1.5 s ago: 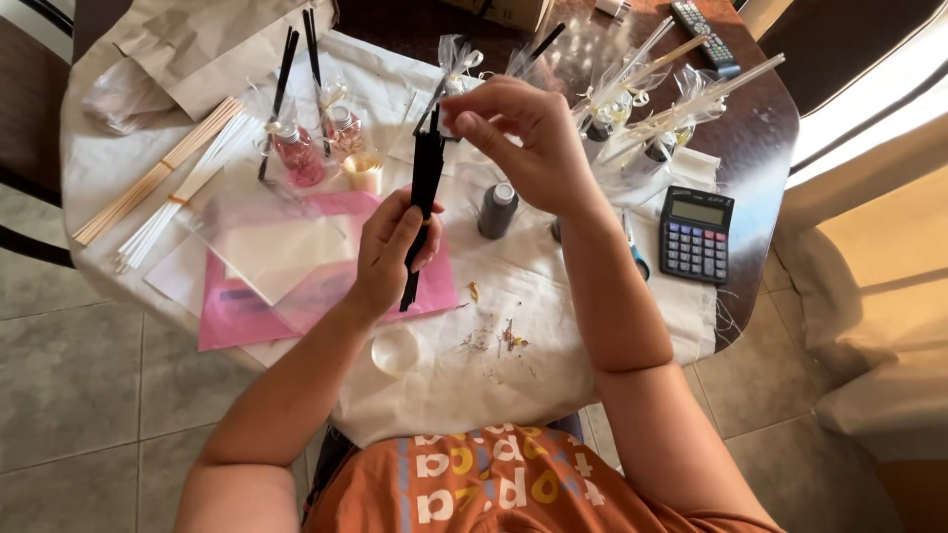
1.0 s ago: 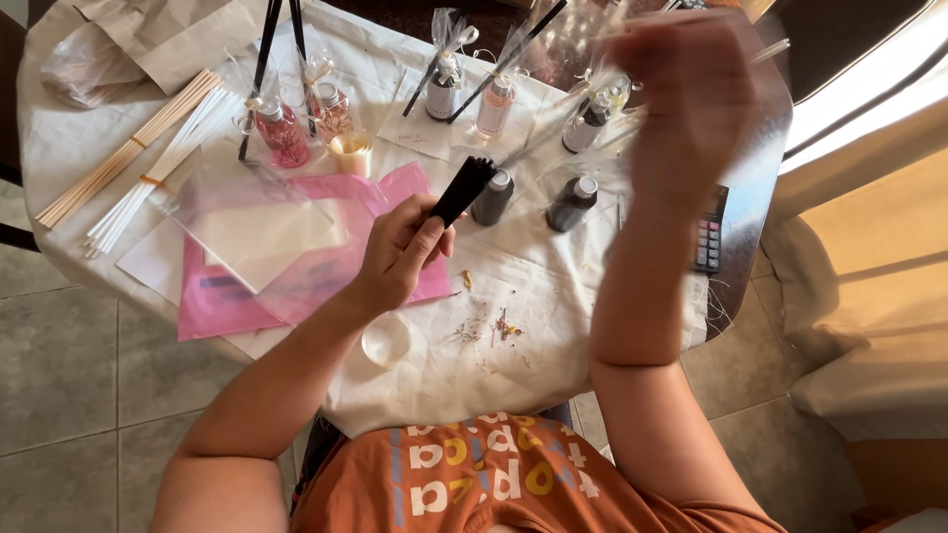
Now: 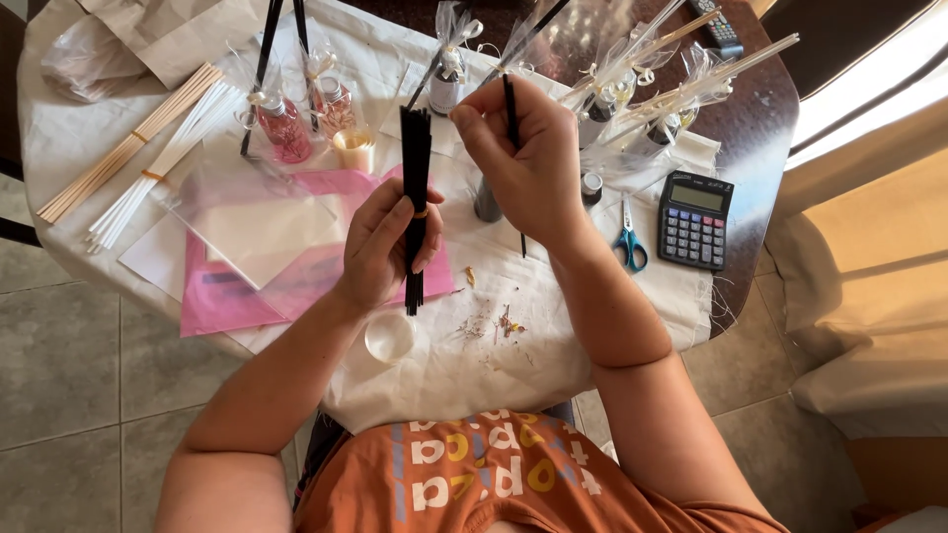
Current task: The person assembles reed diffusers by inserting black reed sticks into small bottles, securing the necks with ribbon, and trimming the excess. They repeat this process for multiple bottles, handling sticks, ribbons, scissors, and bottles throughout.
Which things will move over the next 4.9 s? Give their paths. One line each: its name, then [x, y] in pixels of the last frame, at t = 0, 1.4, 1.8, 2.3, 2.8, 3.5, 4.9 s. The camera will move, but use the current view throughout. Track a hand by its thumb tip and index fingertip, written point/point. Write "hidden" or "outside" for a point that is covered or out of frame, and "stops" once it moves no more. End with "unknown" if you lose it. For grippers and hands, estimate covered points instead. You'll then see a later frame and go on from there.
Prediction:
bundle of black reed sticks: [415, 209] [415, 211] [416, 214] [422, 213] [440, 221] [432, 223] [80, 152]
small bunch of black reed sticks: [515, 163] [508, 171] [509, 165] [516, 157] [805, 171] [509, 168] [740, 210]
left hand: [409, 202]/[436, 202] [409, 207]/[434, 211] [411, 208]/[436, 212] [412, 209]/[438, 214] [434, 224]/[455, 230] [422, 215]/[449, 224] [90, 123]/[72, 105]
right hand: [452, 115]/[463, 129] [441, 136]/[444, 131] [433, 144]/[465, 150] [457, 123]/[484, 136] [918, 115]/[875, 135] [463, 122]/[472, 132] [821, 148]/[835, 194]

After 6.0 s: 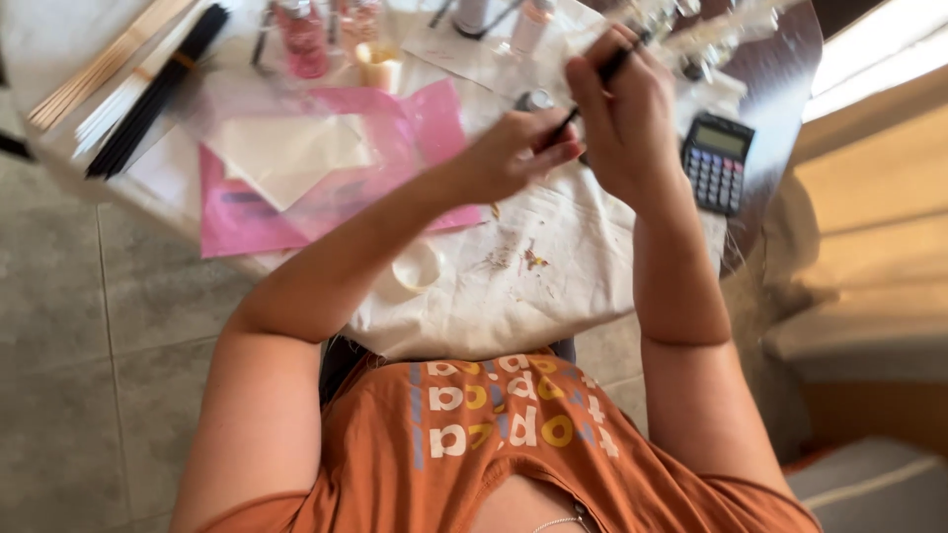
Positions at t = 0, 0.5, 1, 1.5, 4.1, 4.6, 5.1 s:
small bunch of black reed sticks: [592, 89] [559, 133] [565, 139] [586, 148] hidden [572, 51] [537, 70]
left hand: [579, 158]/[561, 163] [530, 174]/[518, 169] [545, 168]/[543, 166] [560, 178]/[566, 173] [511, 68]/[539, 38] [525, 48]/[554, 22] [33, 25]/[35, 40]
right hand: [578, 55]/[592, 90] [546, 109]/[559, 109] [562, 120]/[566, 116] [591, 136]/[582, 140] unknown

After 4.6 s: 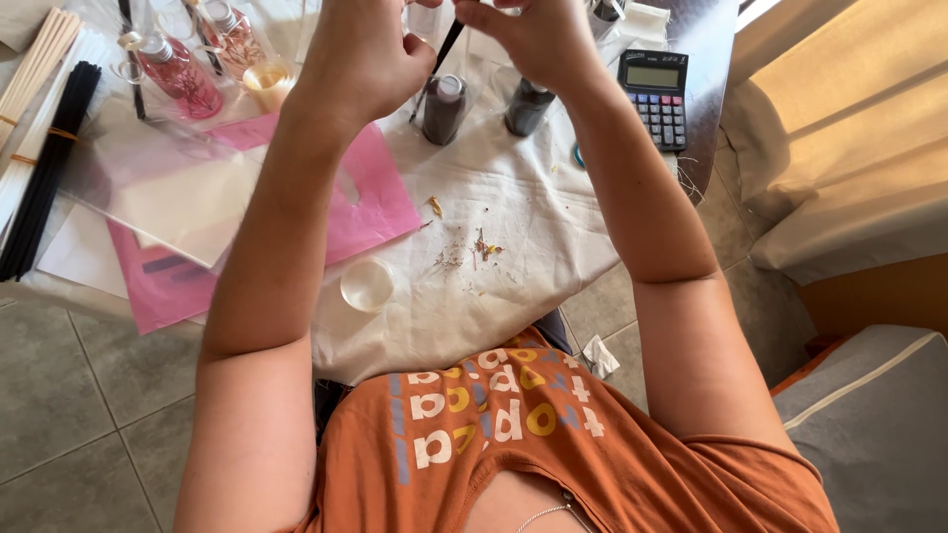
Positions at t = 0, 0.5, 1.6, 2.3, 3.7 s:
bundle of black reed sticks: [50, 167] [50, 167] [180, 189] [387, 266] [397, 274]
small bunch of black reed sticks: [452, 33] [419, 56] stops
left hand: [406, 39]/[428, 4] outside [181, 201]/[193, 170] [387, 271]/[399, 246] [394, 281]/[400, 256]
right hand: [456, 12]/[465, 3] [638, 74]/[671, 8] [453, 208]/[449, 178] [419, 203]/[430, 156] [436, 200]/[463, 181]

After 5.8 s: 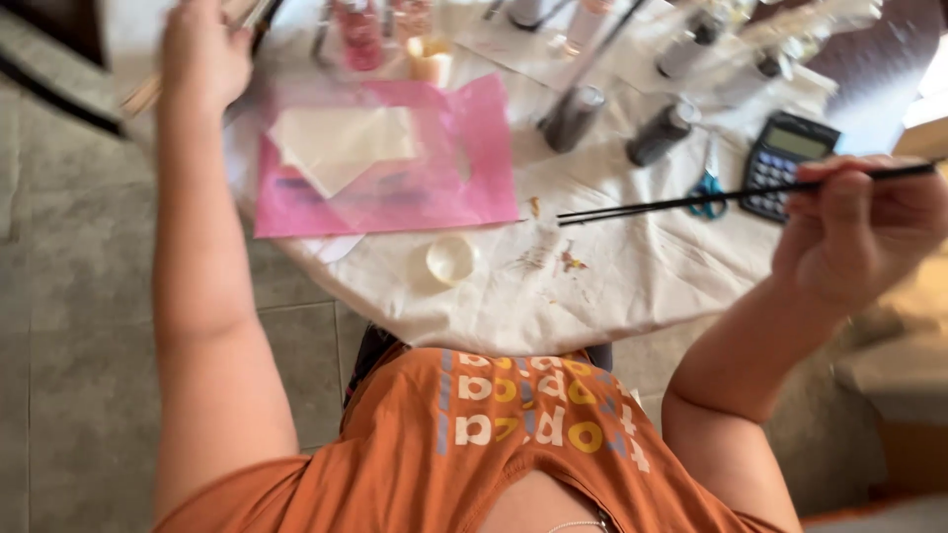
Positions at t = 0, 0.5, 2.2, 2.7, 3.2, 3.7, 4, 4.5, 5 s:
bundle of black reed sticks: [259, 33] [344, 94] stops
small bunch of black reed sticks: [748, 192] [689, 129] hidden hidden [686, 118] stops
coil of cream ribbon: [450, 261] [450, 261] [450, 261] [450, 261] [442, 272] [512, 313] [518, 320] [534, 288] [514, 310]
left hand: [237, 23]/[227, 21] [641, 174]/[640, 163] [700, 61]/[701, 73] unknown
right hand: [852, 163]/[849, 166] [663, 124]/[687, 118] unknown

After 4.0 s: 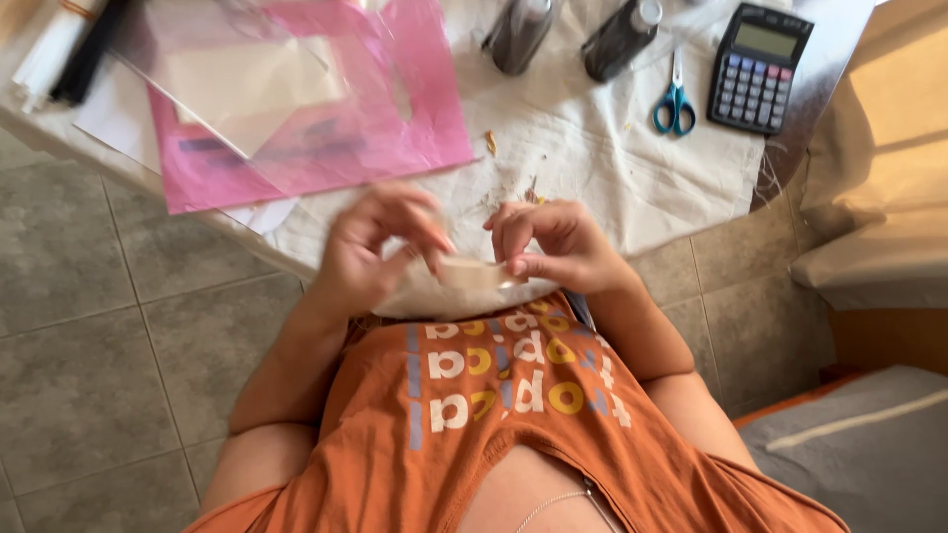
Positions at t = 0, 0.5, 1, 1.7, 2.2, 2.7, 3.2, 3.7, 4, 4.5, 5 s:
coil of cream ribbon: [471, 272] [483, 237] [462, 265] [493, 179] [393, 167] [456, 145] stops
thin strip of cream ribbon: hidden hidden hidden hidden outside [540, 201] [534, 176] [522, 48] outside [536, 27] [525, 33]
left hand: [435, 238]/[430, 197] [478, 284]/[481, 248] [451, 236]/[447, 233] [469, 227]/[482, 231] [358, 168]/[356, 172] [514, 232]/[542, 194] [501, 163]/[489, 169] outside outside/[455, 4] [522, 19]/[531, 23] [521, 26]/[525, 35]
right hand: [503, 273]/[512, 272] [516, 219]/[522, 206] [464, 272]/[469, 254] [482, 215]/[487, 227] outside [530, 241]/[540, 242] [557, 178]/[561, 181] outside outside/[602, 23] [544, 25]/[549, 40] [532, 27]/[547, 33]

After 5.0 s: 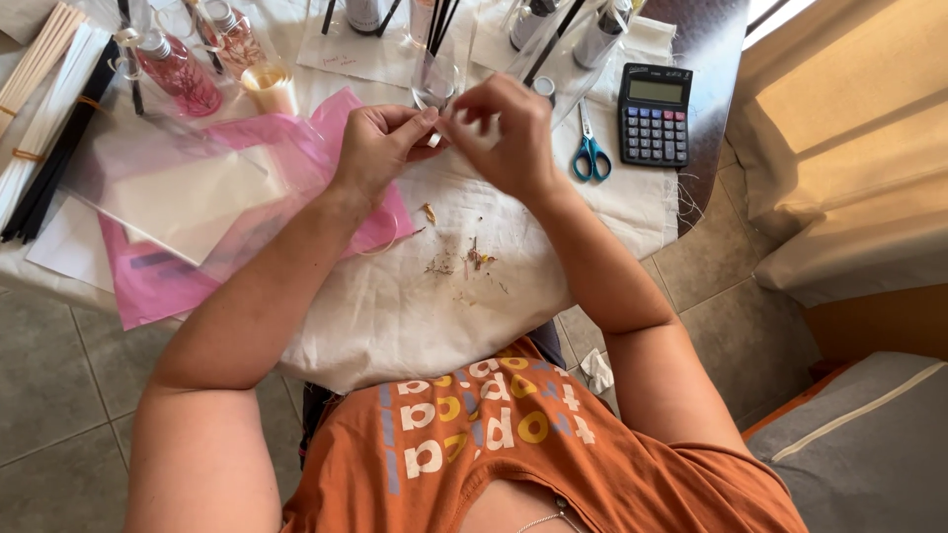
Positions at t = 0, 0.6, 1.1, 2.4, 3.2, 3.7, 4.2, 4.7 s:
left hand: [437, 113]/[443, 119] [446, 144]/[437, 134] [462, 104]/[415, 73] [433, 129]/[416, 153] [438, 120]/[435, 101] [430, 134]/[414, 124] [450, 108]/[414, 86] [420, 83]/[425, 98]
right hand: [443, 114]/[456, 117] [445, 126]/[434, 120] [447, 121]/[466, 139] [450, 115]/[446, 113] [456, 115]/[448, 112] [444, 124]/[448, 116] [453, 106]/[458, 106] [451, 100]/[454, 94]

